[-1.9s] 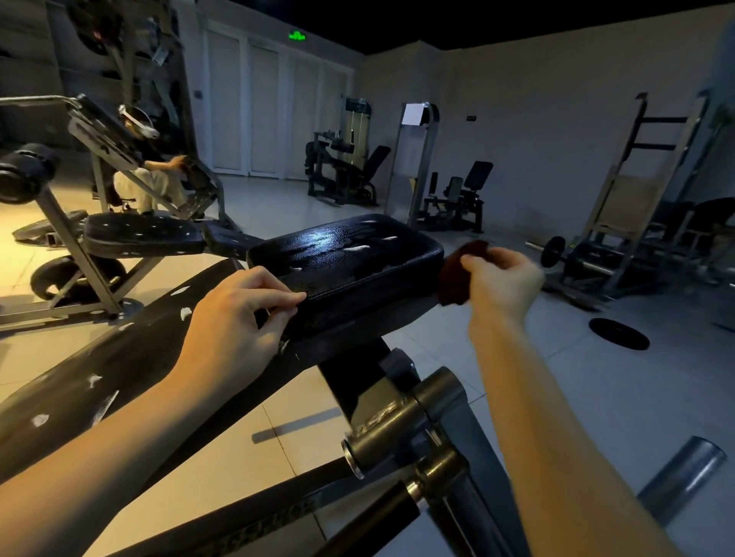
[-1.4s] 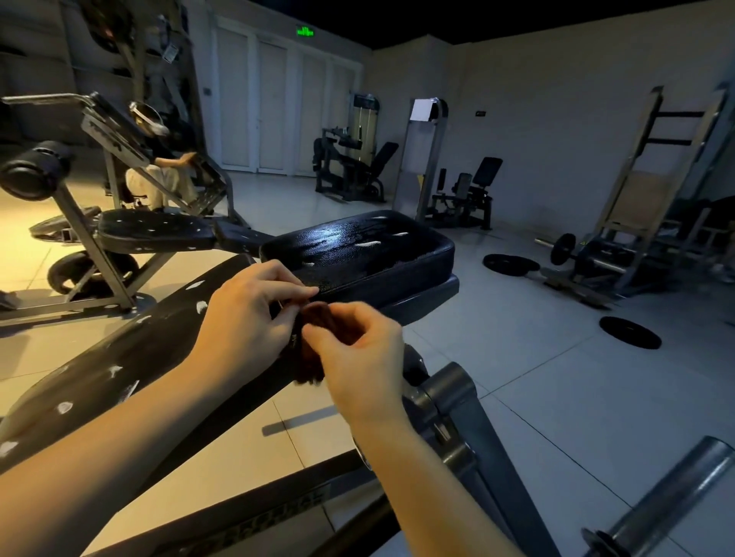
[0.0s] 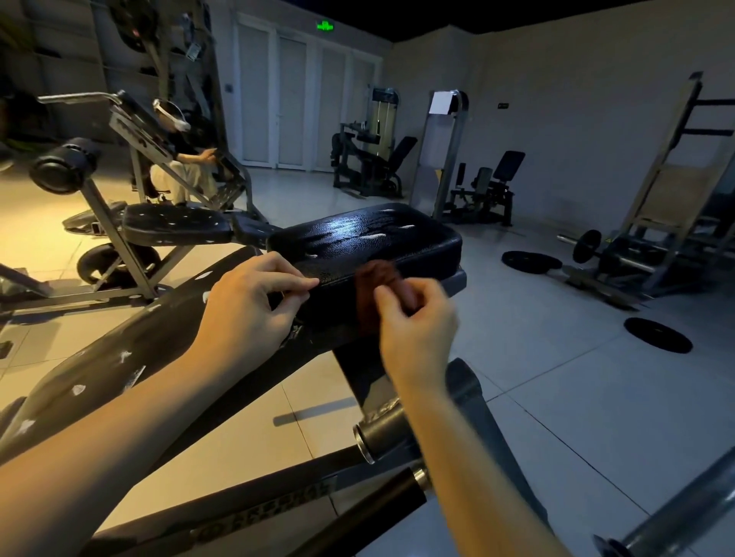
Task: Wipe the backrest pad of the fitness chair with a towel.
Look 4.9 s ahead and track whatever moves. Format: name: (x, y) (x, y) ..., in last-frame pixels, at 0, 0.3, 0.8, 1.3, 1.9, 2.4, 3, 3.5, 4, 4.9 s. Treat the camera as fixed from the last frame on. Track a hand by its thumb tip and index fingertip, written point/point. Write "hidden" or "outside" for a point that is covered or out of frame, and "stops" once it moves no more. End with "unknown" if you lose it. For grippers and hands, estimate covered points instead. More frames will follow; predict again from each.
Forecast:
dark red towel: (378, 293) (462, 271) (385, 290) (371, 305) (351, 215) (292, 196) (326, 254) (312, 210) (326, 239) (327, 211)
left hand: (306, 292)/(322, 279) (306, 291)/(321, 279) (305, 294)/(320, 280) (366, 330)/(362, 293) (383, 222)/(360, 205) (296, 183)/(296, 188) (308, 259)/(327, 248) (313, 206)/(320, 205) (326, 243)/(336, 229) (333, 210)/(331, 208)
right hand: (381, 287)/(393, 284) (470, 264)/(483, 262) (388, 288)/(399, 288) (389, 275)/(386, 277) (406, 206)/(369, 220) (420, 235)/(451, 226) (424, 236)/(456, 236) (420, 233)/(459, 235) (421, 236)/(460, 234) (425, 238)/(456, 238)

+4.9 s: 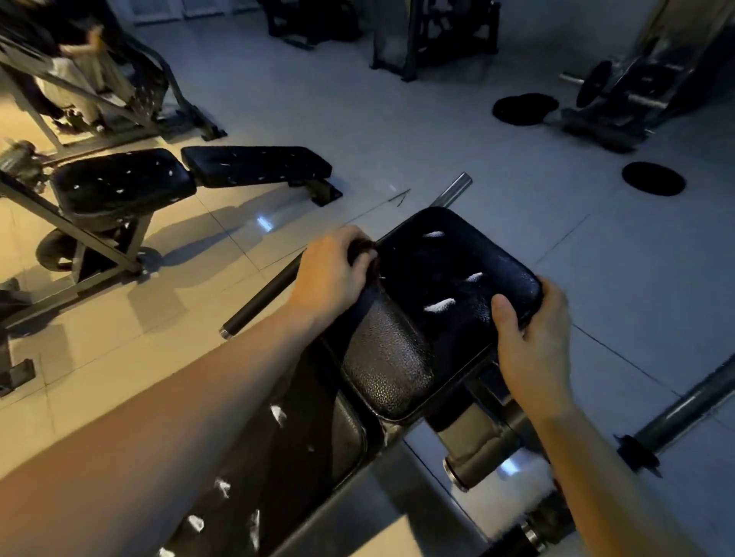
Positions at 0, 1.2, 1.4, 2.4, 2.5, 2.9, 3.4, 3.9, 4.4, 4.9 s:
dark red towel: (363, 253) (369, 281) (452, 354) (439, 321) (382, 282) (394, 301) (388, 268) (371, 271) (365, 263) (398, 286)
left hand: (371, 252)/(365, 246) (381, 286)/(368, 277) (461, 364)/(459, 346) (442, 326)/(433, 313) (390, 288)/(379, 276) (400, 307)/(390, 303) (404, 272)/(393, 271) (380, 274)/(373, 266) (377, 267)/(366, 253) (410, 291)/(405, 267)
right hand: (500, 296)/(530, 274) (510, 293)/(531, 274) (510, 296)/(536, 273) (514, 294)/(536, 271) (512, 298)/(532, 274) (511, 300)/(534, 274) (512, 319)/(532, 271) (512, 306)/(538, 269) (513, 320)/(537, 270) (514, 323)/(539, 273)

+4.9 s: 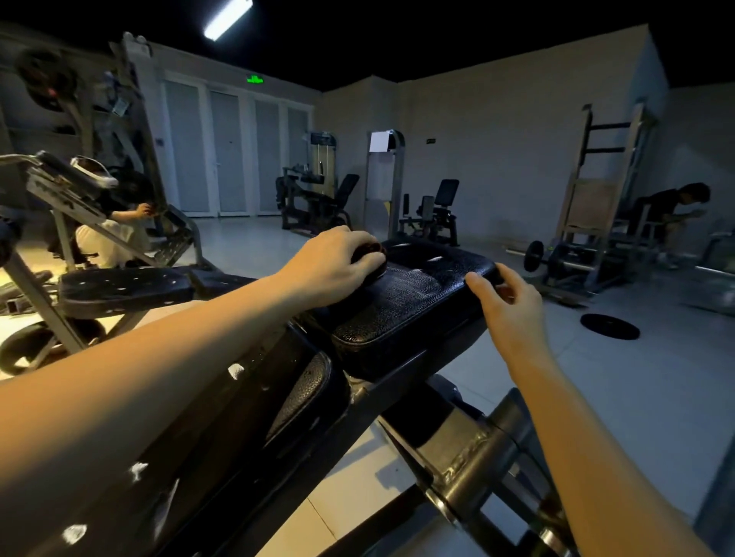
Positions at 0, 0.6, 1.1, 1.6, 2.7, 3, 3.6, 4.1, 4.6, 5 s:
dark red towel: (370, 256) (366, 256) (370, 255) (325, 256) (426, 279) (387, 250) (392, 261) (353, 256) (327, 257) (312, 268)
left hand: (380, 251)/(376, 246) (376, 263)/(375, 253) (378, 261)/(381, 244) (337, 260)/(337, 250) (435, 286)/(439, 268) (398, 258)/(396, 248) (400, 271)/(401, 259) (365, 260)/(362, 250) (340, 263)/(338, 254) (325, 277)/(326, 266)
right hand: (472, 270)/(491, 260) (475, 273)/(497, 260) (474, 275)/(494, 261) (472, 273)/(489, 263) (473, 282)/(484, 267) (474, 282)/(492, 262) (471, 286)/(488, 264) stops

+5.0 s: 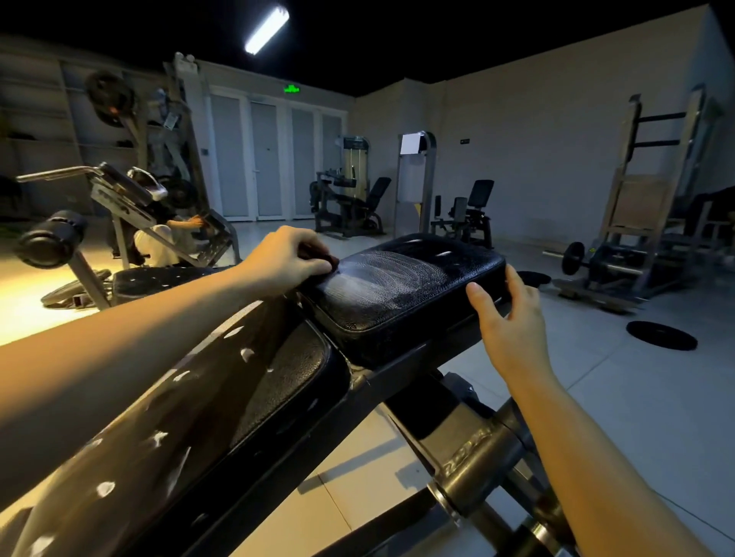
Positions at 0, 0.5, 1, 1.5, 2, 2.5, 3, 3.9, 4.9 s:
dark red towel: (320, 261) (333, 265) (391, 279) (381, 279) (406, 270) (393, 263) (383, 252) (370, 255) (356, 242)
left hand: (333, 269)/(334, 259) (346, 275)/(347, 262) (398, 292)/(402, 276) (387, 290)/(391, 271) (413, 281)/(419, 270) (399, 273)/(403, 261) (392, 258)/(395, 246) (379, 262)/(380, 253) (370, 250)/(367, 242)

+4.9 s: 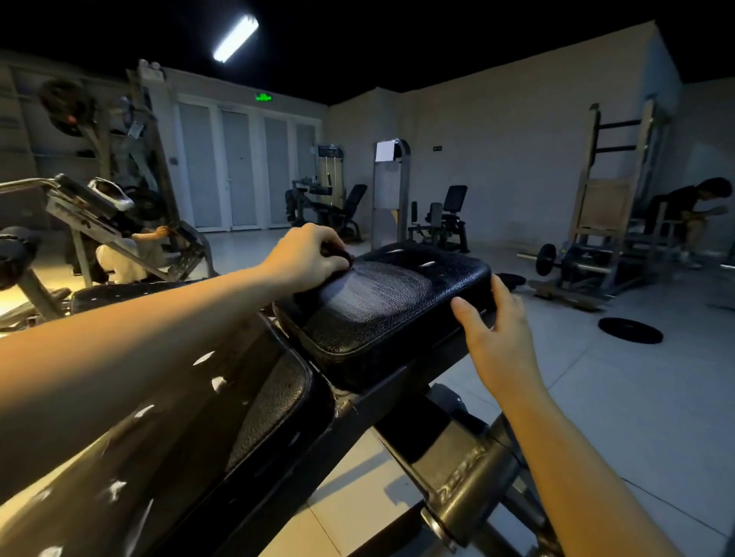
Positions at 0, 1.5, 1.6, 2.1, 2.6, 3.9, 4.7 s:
dark red towel: (336, 255) (426, 242) (432, 257) (417, 253) (406, 247) (400, 240) (440, 246)
left hand: (351, 262)/(348, 255) (438, 257)/(440, 246) (441, 269)/(446, 259) (427, 263)/(430, 252) (413, 255)/(417, 246) (411, 245)/(410, 238) (447, 254)/(450, 245)

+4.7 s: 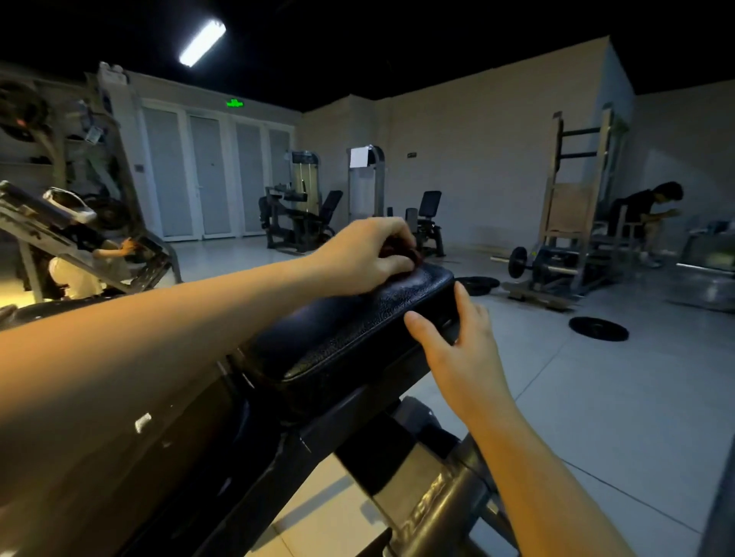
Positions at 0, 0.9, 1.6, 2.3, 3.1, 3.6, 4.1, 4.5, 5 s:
dark red towel: (401, 253) (387, 272) (338, 248) (420, 264) (406, 244) (377, 252) (365, 259) (325, 249) (344, 244)
left hand: (408, 262)/(411, 251) (393, 281)/(396, 266) (349, 255)/(343, 245) (426, 272)/(428, 257) (415, 254)/(414, 243) (387, 260)/(386, 249) (376, 269)/(377, 257) (337, 257)/(334, 248) (350, 250)/(345, 240)

